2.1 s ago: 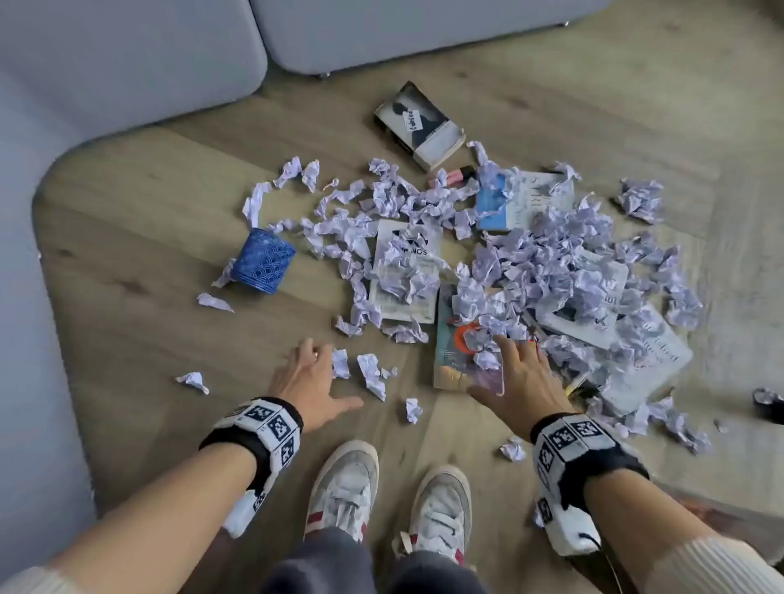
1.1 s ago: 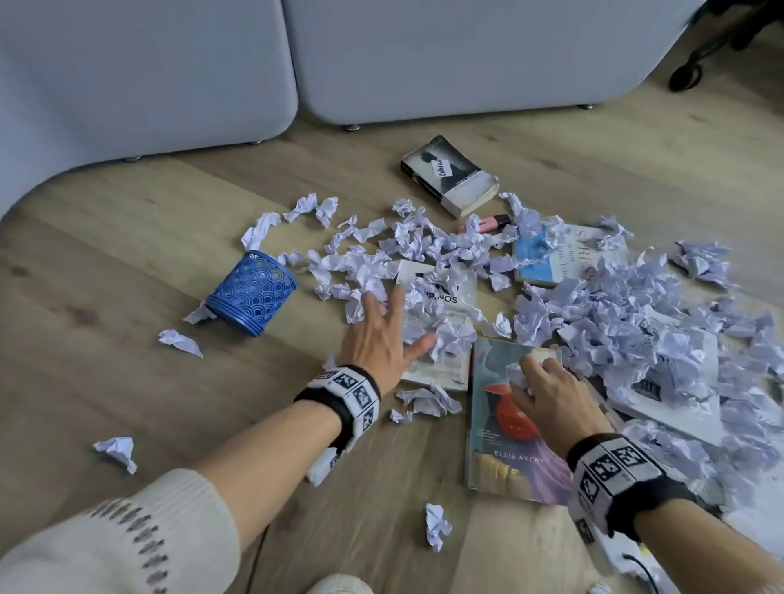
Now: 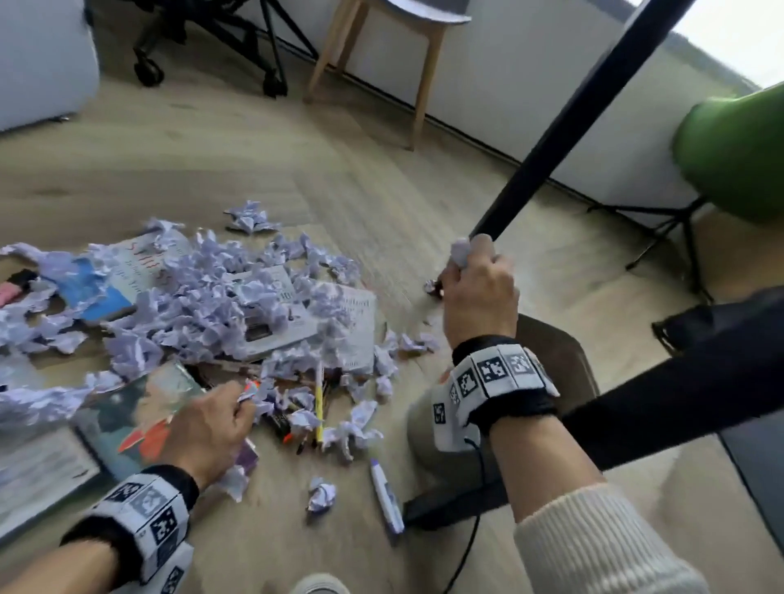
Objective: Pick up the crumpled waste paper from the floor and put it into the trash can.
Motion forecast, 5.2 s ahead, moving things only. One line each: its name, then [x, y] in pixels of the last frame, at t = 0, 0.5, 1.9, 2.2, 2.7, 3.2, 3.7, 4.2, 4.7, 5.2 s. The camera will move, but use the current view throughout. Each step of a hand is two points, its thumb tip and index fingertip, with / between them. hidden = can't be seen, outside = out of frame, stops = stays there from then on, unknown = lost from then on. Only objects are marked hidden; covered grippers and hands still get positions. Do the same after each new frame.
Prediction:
beige plastic trash can: [521, 386] [521, 385] hidden hidden hidden hidden outside stops
handful of crumpled paper: [243, 394] [219, 399] hidden hidden hidden hidden hidden hidden hidden hidden
handful of crumpled paper: hidden hidden hidden hidden hidden hidden hidden [65, 564] [73, 584] [247, 415]
left hand: [244, 403]/[231, 421] [223, 402]/[204, 424] unknown
right hand: [455, 254]/[468, 250] [472, 350]/[479, 353] unknown

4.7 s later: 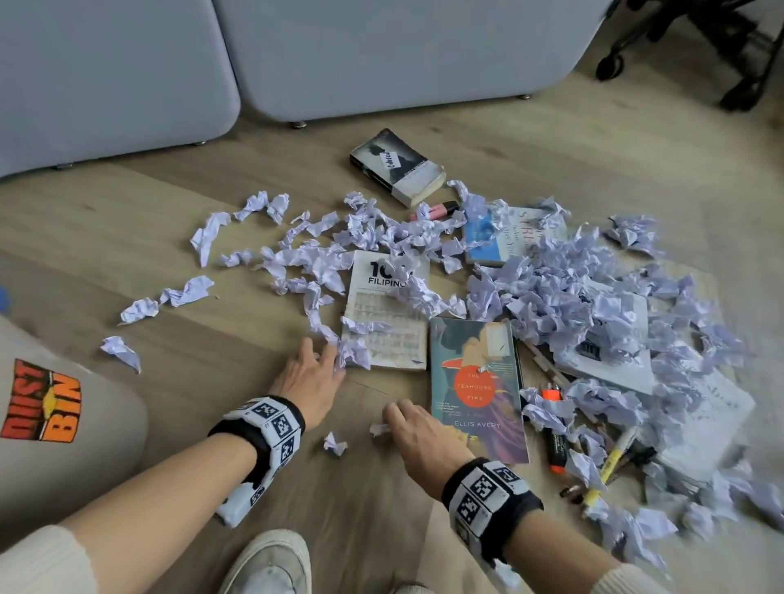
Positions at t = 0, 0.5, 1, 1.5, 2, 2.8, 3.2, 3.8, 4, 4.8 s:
handful of crumpled paper: hidden [384, 420] [394, 425] [314, 300] [306, 292] [215, 244] outside outside hidden hidden
handful of crumpled paper: [382, 430] [534, 416] [517, 368] [412, 290] [362, 226] [329, 245] [117, 151] outside hidden hidden
handful of crumpled paper: hidden hidden hidden hidden hidden [285, 367] [285, 367] [285, 367] [285, 367] [231, 321]
left hand: [342, 367]/[330, 356] [388, 440]/[353, 400] [397, 438]/[387, 424] [343, 299]/[306, 313] [315, 301]/[298, 284] [207, 257]/[191, 271] outside outside outside [225, 327]/[221, 322]
right hand: [409, 431]/[391, 420] [537, 443]/[539, 399] [511, 368]/[523, 374] [409, 308]/[405, 280] [344, 237]/[347, 196] [321, 256]/[315, 244] [101, 179]/[83, 163] outside [2, 182]/outside [320, 335]/[303, 306]

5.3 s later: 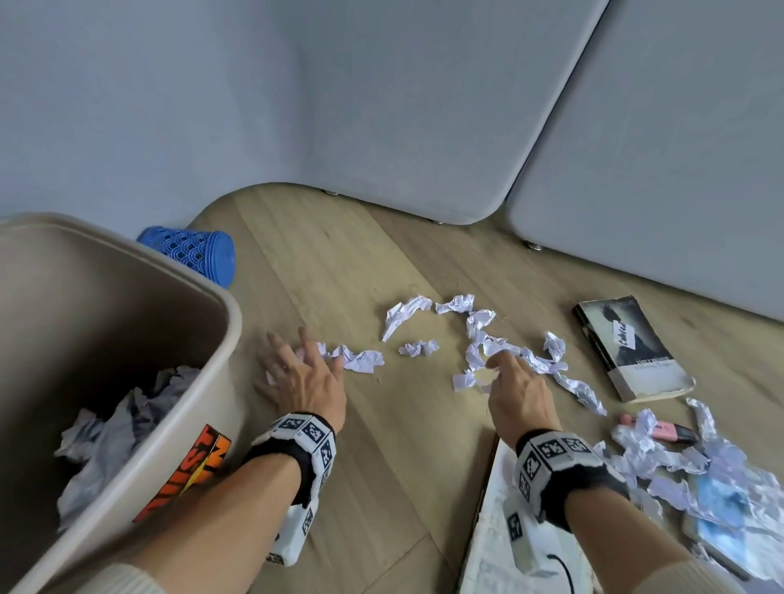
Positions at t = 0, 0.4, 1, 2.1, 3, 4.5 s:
handful of crumpled paper: [306, 361] [355, 356] [374, 367] [377, 315] [453, 420] outside
handful of crumpled paper: [496, 358] [487, 346] [468, 301] [534, 356] [514, 387] outside
left hand: [334, 361]/[302, 336] [349, 389]/[362, 363] [403, 370]/[374, 376] [373, 382]/[382, 346] [475, 471]/[468, 428] outside
right hand: [504, 383]/[491, 364] [447, 352]/[480, 328] [476, 307]/[473, 292] [532, 366]/[545, 385] [509, 387]/[522, 387] outside

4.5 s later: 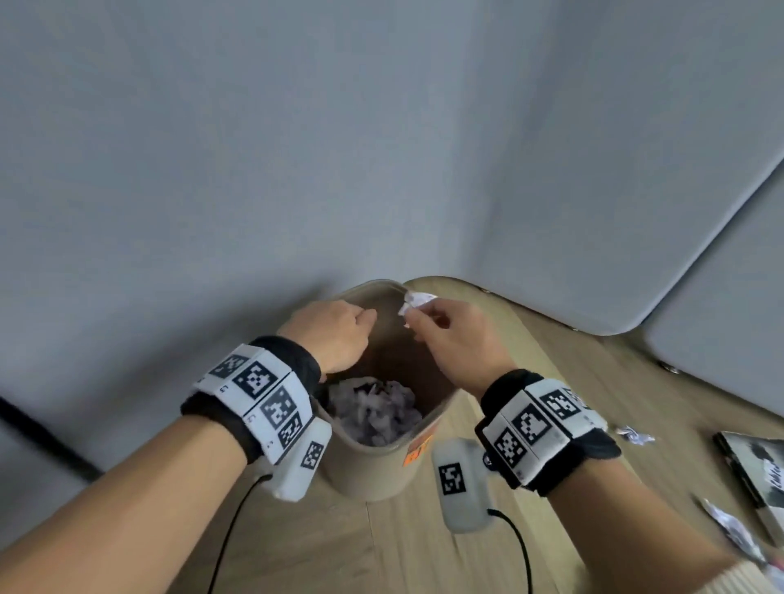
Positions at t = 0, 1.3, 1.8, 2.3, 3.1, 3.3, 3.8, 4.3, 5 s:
beige plastic trash can: [377, 398] [377, 398] [377, 398] [377, 398] [377, 398] [377, 398] [377, 398] [377, 398] [398, 383]
handful of crumpled paper: hidden [673, 583] outside [687, 568] [685, 505] [688, 520] [739, 516] [416, 300] [398, 412]
handful of crumpled paper: hidden outside outside outside outside outside outside [523, 274] [423, 371]
left hand: [370, 307]/[360, 337] [687, 575]/[670, 569] outside [607, 455]/[623, 438] [721, 541]/[708, 524] [720, 544]/[706, 535] outside/[769, 534] [418, 277]/[412, 298] [326, 328]/[334, 329]
right hand: [408, 306]/[407, 317] outside outside [737, 569]/outside outside outside outside [504, 253]/[511, 270] [441, 364]/[434, 356]

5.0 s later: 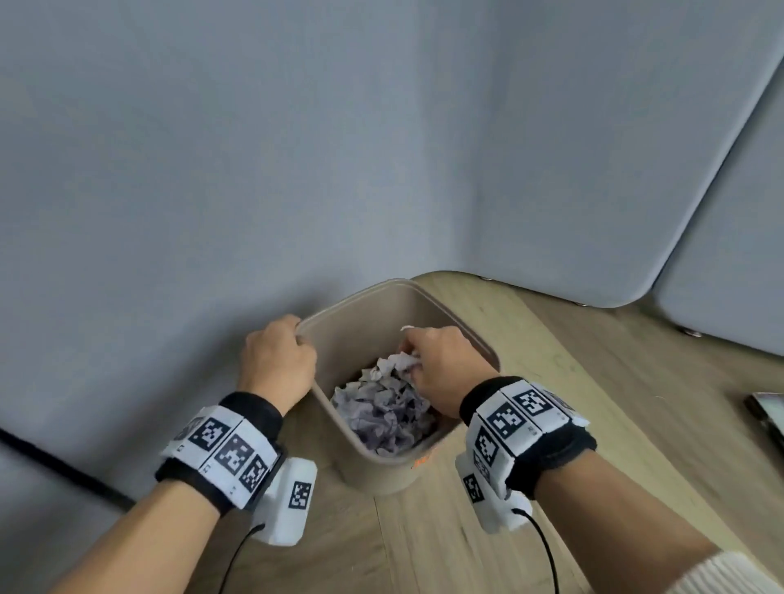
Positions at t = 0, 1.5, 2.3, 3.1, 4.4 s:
beige plastic trash can: [392, 382] [598, 375] stops
left hand: [297, 339]/[307, 339] outside outside outside outside

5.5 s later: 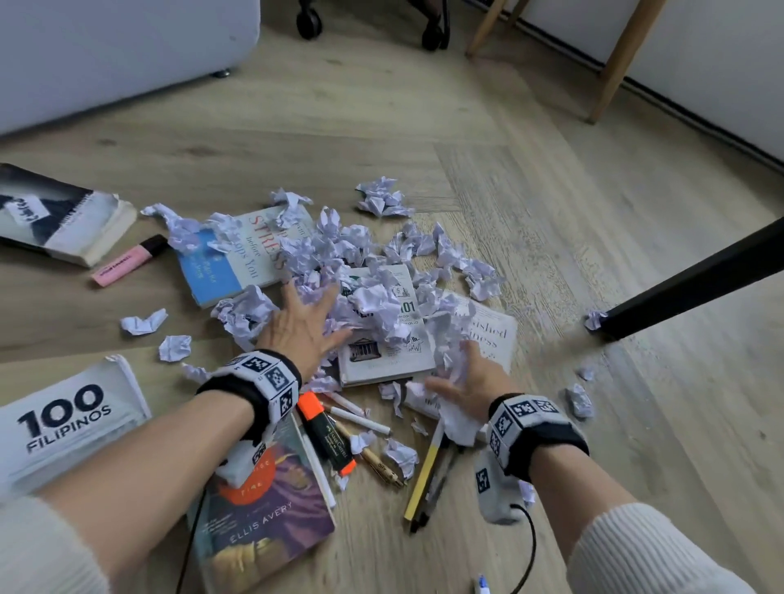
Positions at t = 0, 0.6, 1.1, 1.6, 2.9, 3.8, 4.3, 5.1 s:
teal book with orange circle: [257, 496] [257, 496] [257, 496] [257, 496] [257, 496] [257, 496] [202, 470] [193, 455]
handful of crumpled paper: [306, 312] [284, 279] hidden outside hidden hidden hidden hidden
handful of crumpled paper: [456, 380] [408, 269] outside outside hidden hidden hidden hidden
handful of crumpled paper: hidden hidden hidden hidden [305, 354] [342, 480] [330, 486] hidden
handful of crumpled paper: hidden hidden hidden hidden [393, 446] [391, 393] [422, 424] [450, 394]
left hand: [347, 331]/[336, 283] [284, 279]/[271, 284] unknown
right hand: [424, 378]/[456, 351] [400, 280]/[403, 276] outside outside [384, 458]/[392, 432] [386, 387]/[407, 389] [434, 405]/[419, 397] [456, 418]/[441, 390]

